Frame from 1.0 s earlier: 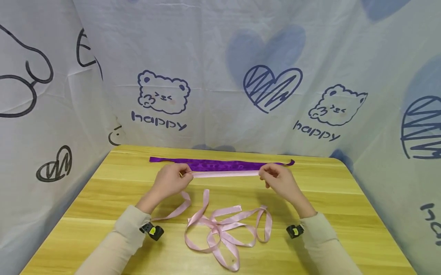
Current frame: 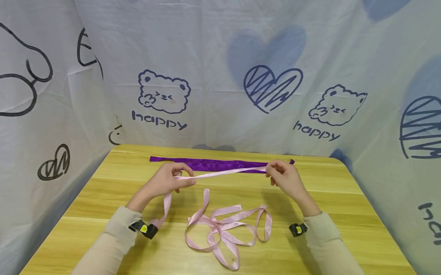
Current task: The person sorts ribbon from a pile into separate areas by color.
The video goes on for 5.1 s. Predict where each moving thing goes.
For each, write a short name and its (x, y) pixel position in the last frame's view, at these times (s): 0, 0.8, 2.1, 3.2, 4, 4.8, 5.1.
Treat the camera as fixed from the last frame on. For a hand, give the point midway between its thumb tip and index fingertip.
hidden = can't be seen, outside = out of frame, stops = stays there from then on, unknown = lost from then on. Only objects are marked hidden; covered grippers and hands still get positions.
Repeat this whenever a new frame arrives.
pink satin ribbon: (205, 176) (207, 178) (215, 182) (214, 181) (218, 173) (218, 171) (217, 167)
left hand: (195, 177) (196, 176) (213, 178) (208, 178) (214, 177) (206, 172) (195, 166)
right hand: (262, 167) (259, 168) (220, 176) (217, 180) (219, 173) (226, 174) (235, 172)

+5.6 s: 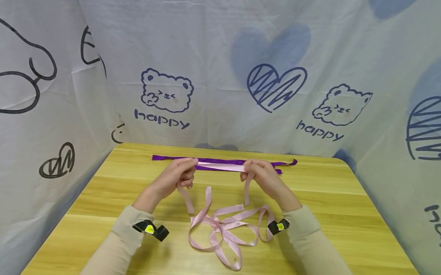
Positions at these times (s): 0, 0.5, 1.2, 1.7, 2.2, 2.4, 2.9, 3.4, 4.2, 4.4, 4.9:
left hand: (191, 165) (182, 163) (172, 165) (164, 167) (167, 168) (167, 170) (166, 162) (157, 156) (153, 158) (153, 159) (155, 163)
right hand: (242, 169) (246, 167) (254, 164) (258, 164) (261, 162) (261, 163) (261, 164) (263, 166) (273, 169) (277, 170) (281, 174)

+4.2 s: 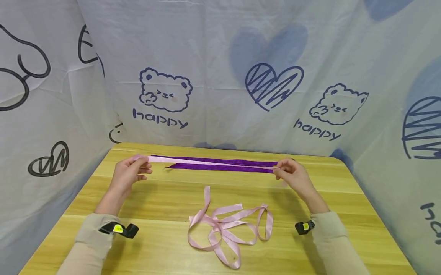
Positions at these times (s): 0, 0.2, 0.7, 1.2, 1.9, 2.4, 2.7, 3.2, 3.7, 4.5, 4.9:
pink satin ribbon: (216, 163) (216, 164) (218, 171) (218, 178) (219, 190) (220, 194) stops
left hand: (152, 157) (151, 158) (153, 162) (154, 168) (153, 179) (153, 181) (152, 183) (146, 177) (178, 186) (205, 206) (204, 210)
right hand: (271, 168) (275, 169) (279, 173) (282, 181) (284, 190) (288, 193) (290, 194) (290, 185) (268, 182) (221, 195) (211, 202)

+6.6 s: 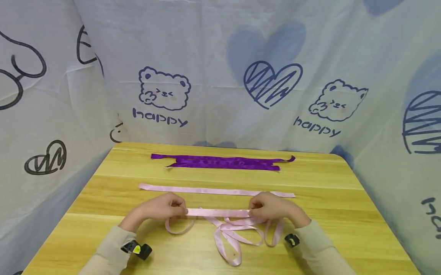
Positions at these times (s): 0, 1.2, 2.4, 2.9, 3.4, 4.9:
pink satin ribbon: (194, 212) (218, 190) (219, 197) stops
left hand: (185, 210) (157, 189) (153, 192) (157, 193) (158, 193) (168, 185)
right hand: (249, 210) (276, 189) (285, 194) (283, 198) (283, 198) (280, 186)

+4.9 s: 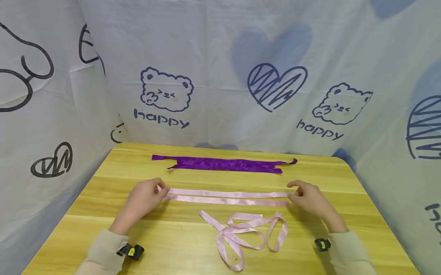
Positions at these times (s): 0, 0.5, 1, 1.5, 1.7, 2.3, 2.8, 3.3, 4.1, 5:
pink satin ribbon: (254, 222) (254, 222) (254, 222) (237, 224) (236, 224) (234, 224) (233, 220) (238, 210) (249, 192) (233, 190)
left hand: (169, 187) (203, 202) (222, 217) (227, 225) (228, 225) (229, 216) (226, 217) (215, 207) (184, 189) (163, 185)
right hand: (282, 189) (258, 200) (238, 219) (234, 226) (232, 224) (228, 219) (230, 216) (237, 208) (265, 192) (283, 192)

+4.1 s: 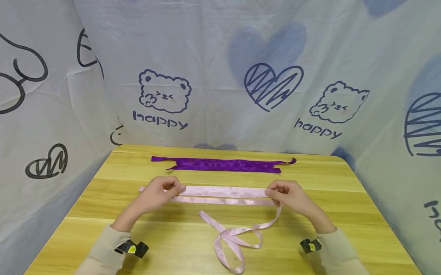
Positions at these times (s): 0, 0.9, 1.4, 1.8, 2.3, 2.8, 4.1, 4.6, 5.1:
pink satin ribbon: (245, 191) (230, 190) (227, 198) (227, 204) stops
left hand: (183, 189) (163, 186) (159, 192) (161, 197) (162, 198) (161, 196) (170, 184) (204, 201) (225, 219)
right hand: (263, 191) (282, 192) (290, 197) (291, 205) (291, 205) (291, 204) (282, 190) (246, 209) (236, 223)

